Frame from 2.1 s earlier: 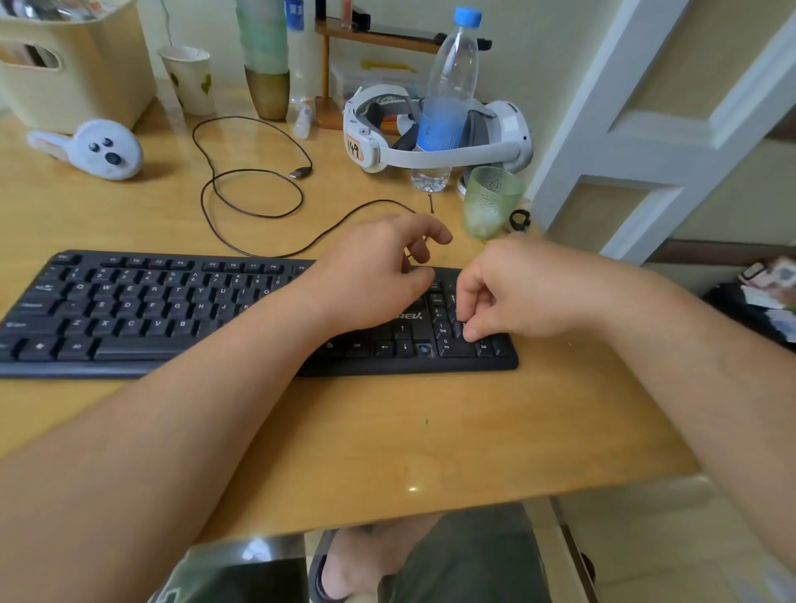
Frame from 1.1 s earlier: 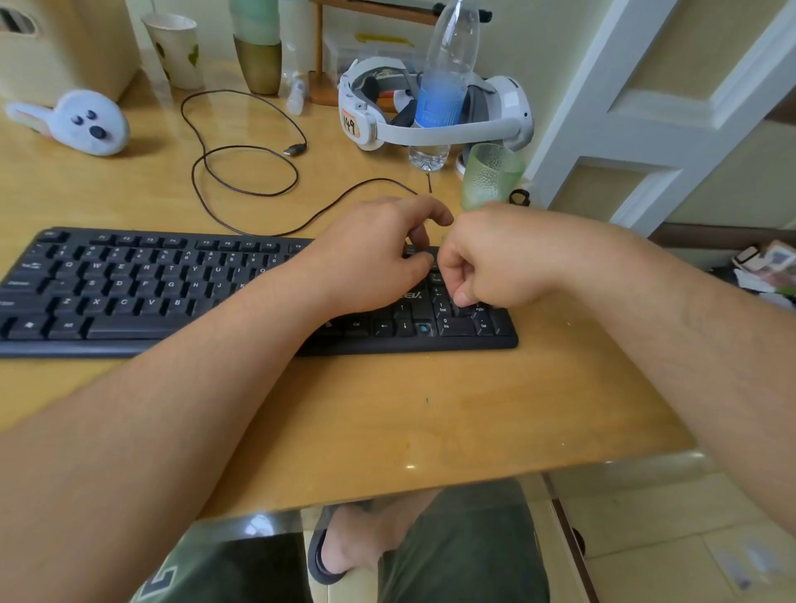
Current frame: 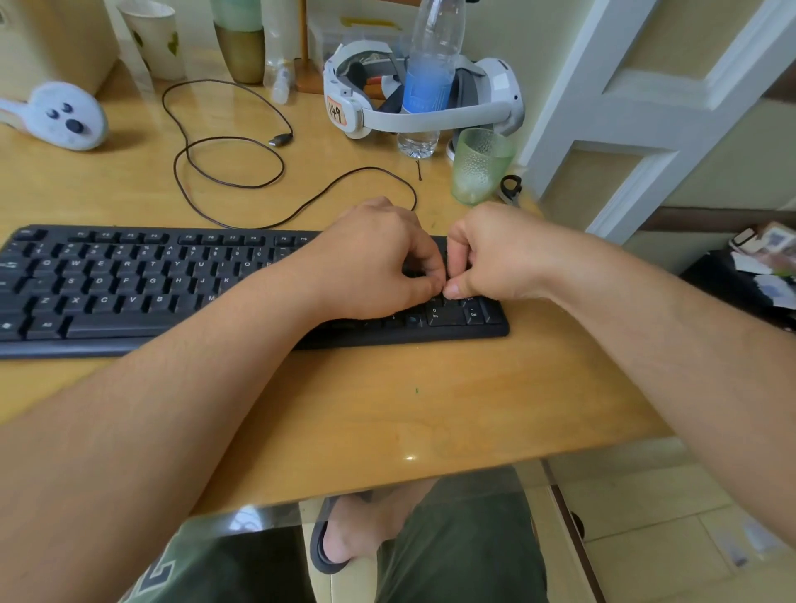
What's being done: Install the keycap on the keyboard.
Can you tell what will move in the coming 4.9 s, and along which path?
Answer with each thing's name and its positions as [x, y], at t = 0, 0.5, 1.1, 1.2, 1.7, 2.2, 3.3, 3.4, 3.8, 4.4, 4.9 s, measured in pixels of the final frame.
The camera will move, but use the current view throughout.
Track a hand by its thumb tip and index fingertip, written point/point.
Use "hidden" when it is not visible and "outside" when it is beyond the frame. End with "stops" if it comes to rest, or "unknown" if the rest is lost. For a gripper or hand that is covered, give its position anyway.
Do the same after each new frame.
small black keycap: hidden hidden hidden hidden hidden hidden [449, 261] [450, 264] [466, 278] [452, 296] [450, 298]
left hand: [449, 282]/[446, 287] [414, 262]/[458, 266] [417, 259]/[457, 277] [417, 258]/[457, 276] [415, 262]/[454, 276] [430, 274]/[454, 282] [447, 275]/[431, 273] [450, 278]/[431, 276] [423, 254]/[432, 255] [422, 251]/[436, 251] [425, 257]/[441, 255]
right hand: [442, 294]/[454, 281] [455, 277]/[449, 276] [494, 304]/[441, 289] [487, 297]/[445, 294] [451, 292]/[445, 290] [443, 301]/[442, 291] [447, 275]/[447, 258] [451, 274]/[448, 262] [465, 286]/[463, 283] [445, 298]/[454, 299] [450, 307]/[458, 300]

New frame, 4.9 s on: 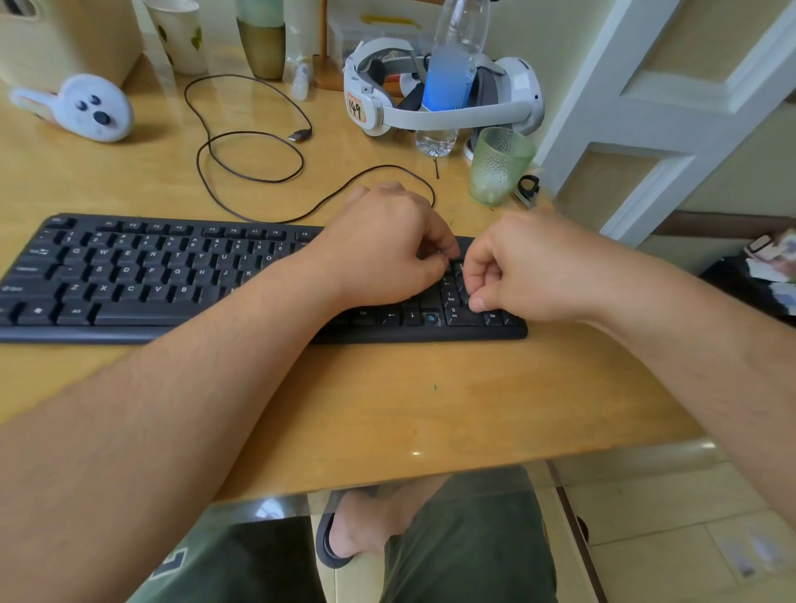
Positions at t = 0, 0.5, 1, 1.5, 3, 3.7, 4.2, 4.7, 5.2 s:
left hand: [446, 254]/[461, 253] [463, 276]/[463, 271] [461, 279]/[455, 281] [476, 315]/[453, 289] [463, 283]/[456, 275] [464, 288]/[447, 281] [464, 299]/[446, 289] [468, 300]/[446, 290] [440, 267]/[445, 258]
right hand: [469, 305]/[478, 298] [471, 286]/[477, 295] [461, 304]/[473, 287] [461, 293]/[485, 277] [466, 295]/[492, 278] [459, 307]/[489, 286] [462, 303]/[488, 288] [465, 307]/[479, 290] [470, 296]/[489, 279]

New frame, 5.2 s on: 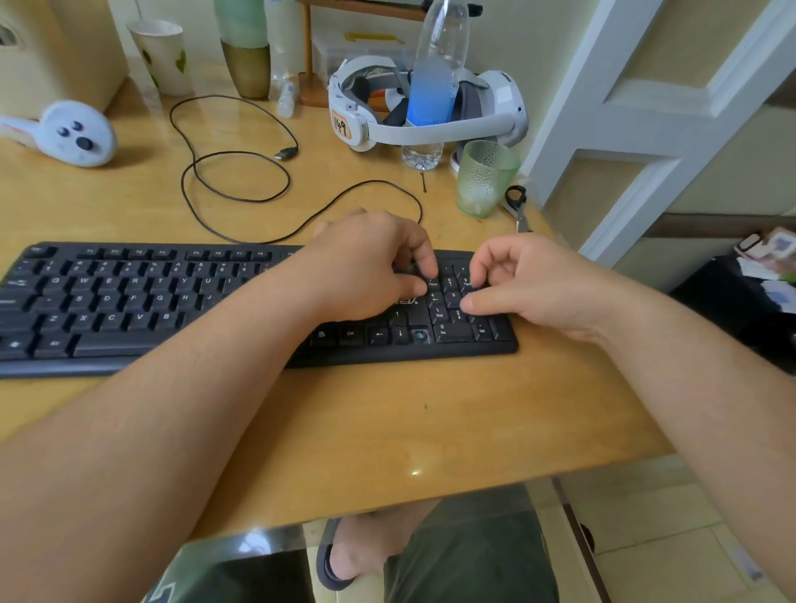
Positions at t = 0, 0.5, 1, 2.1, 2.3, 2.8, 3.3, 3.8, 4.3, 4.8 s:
left hand: [427, 283]/[432, 274] [432, 272]/[432, 273] [433, 272]/[434, 272] [449, 286]/[457, 285] [443, 276]/[452, 279] [443, 275]/[450, 279] [444, 275]/[452, 279] [449, 284]/[463, 281] [443, 286]/[459, 291] [435, 281]/[453, 280]
right hand: [459, 311]/[477, 293] [453, 298]/[488, 289] [453, 307]/[485, 297] [461, 315]/[465, 318] [461, 313]/[456, 308] [461, 307]/[448, 312] [453, 330]/[450, 307] [454, 329]/[458, 309] [457, 329]/[454, 304] [458, 302]/[446, 308]

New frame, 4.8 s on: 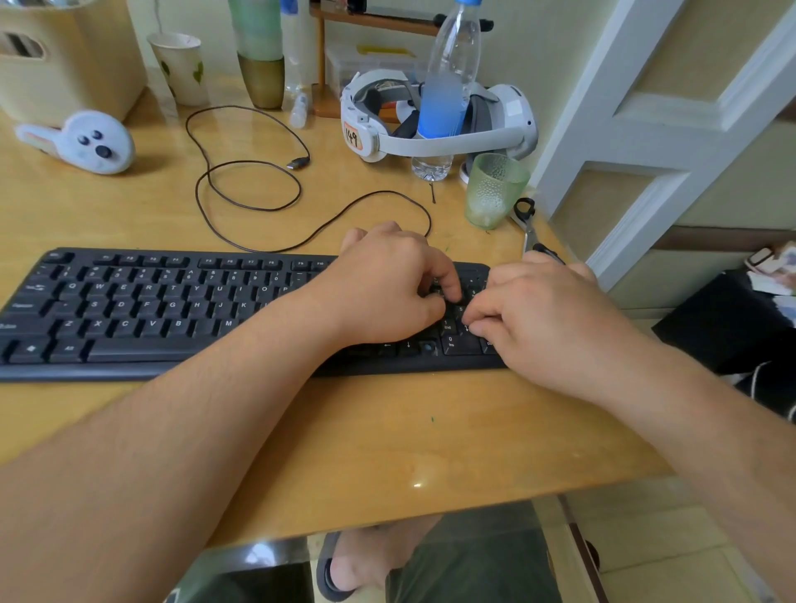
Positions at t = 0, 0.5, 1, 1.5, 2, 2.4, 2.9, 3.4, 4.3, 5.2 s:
small black keycap: hidden hidden hidden hidden hidden hidden hidden [395, 256] [395, 256] [412, 199]
left hand: [444, 293]/[461, 293] [472, 329]/[457, 306] [466, 331]/[454, 310] [464, 329]/[453, 307] [460, 336]/[449, 306] [456, 340]/[453, 312] [450, 316]/[448, 306] [320, 217]/[335, 212] [349, 223]/[370, 214] [408, 206]/[418, 182]
right hand: [466, 315]/[454, 320] [456, 322]/[462, 325] [460, 329]/[465, 323] [468, 336]/[460, 316] [470, 332]/[468, 321] [467, 319]/[462, 323] [469, 319]/[471, 318] [433, 214]/[424, 208] [400, 257]/[374, 240] [410, 198]/[401, 184]

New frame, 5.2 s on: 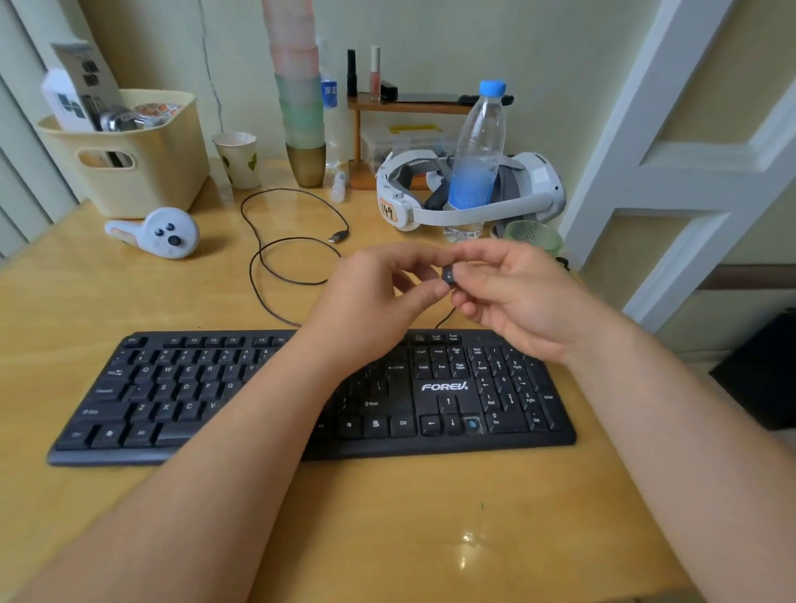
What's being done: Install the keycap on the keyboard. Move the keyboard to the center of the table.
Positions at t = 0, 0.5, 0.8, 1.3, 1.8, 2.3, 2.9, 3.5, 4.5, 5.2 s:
small black keycap: [449, 275] [494, 294] [496, 300] [495, 317] [488, 346] [476, 414] [472, 415] [474, 418] hidden hidden
left hand: [447, 286]/[455, 263] [486, 303]/[500, 279] [484, 314]/[481, 303] [487, 320]/[482, 317] [473, 357]/[478, 339] [447, 335]/[459, 317] [452, 347]/[469, 327] [454, 352]/[474, 332] [385, 374]/[420, 373] [400, 467]/[409, 414]
right hand: [448, 278]/[438, 264] [502, 301]/[503, 269] [501, 305]/[502, 287] [495, 334]/[484, 308] [472, 367]/[471, 347] [471, 429]/[456, 403] [464, 421]/[467, 426] [502, 433]/[464, 437] [454, 435]/[431, 407] [462, 447]/[449, 433]

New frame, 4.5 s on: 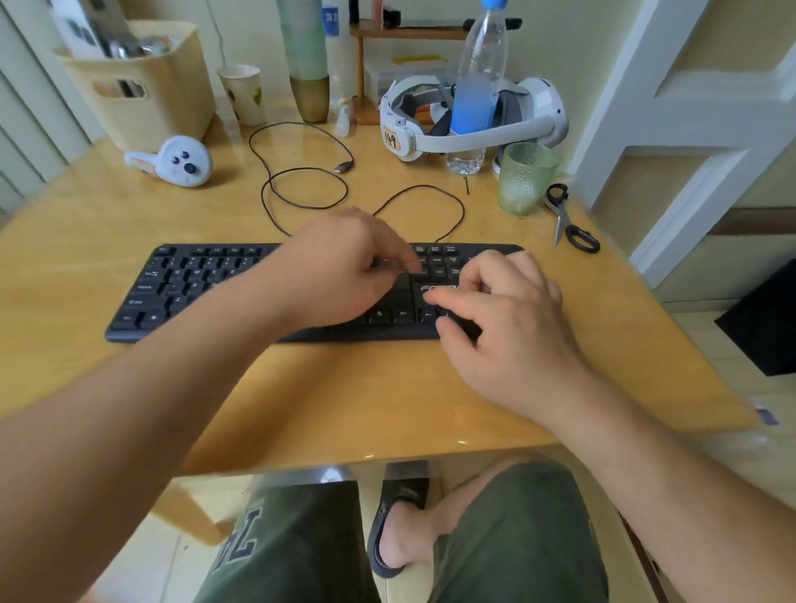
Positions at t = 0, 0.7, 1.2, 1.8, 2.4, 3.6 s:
black keyboard: [333, 290] [333, 290] [333, 290] [333, 290] [333, 290] [299, 270]
left hand: [386, 269]/[418, 270] [400, 344]/[408, 306] [393, 347]/[409, 328] [387, 345]/[403, 312] [392, 346]/[413, 307] [138, 326]/[76, 283]
right hand: [447, 318]/[428, 298] [454, 332]/[442, 319] [413, 330]/[429, 306] [411, 330]/[412, 304] [422, 336]/[423, 320] [443, 300]/[495, 249]

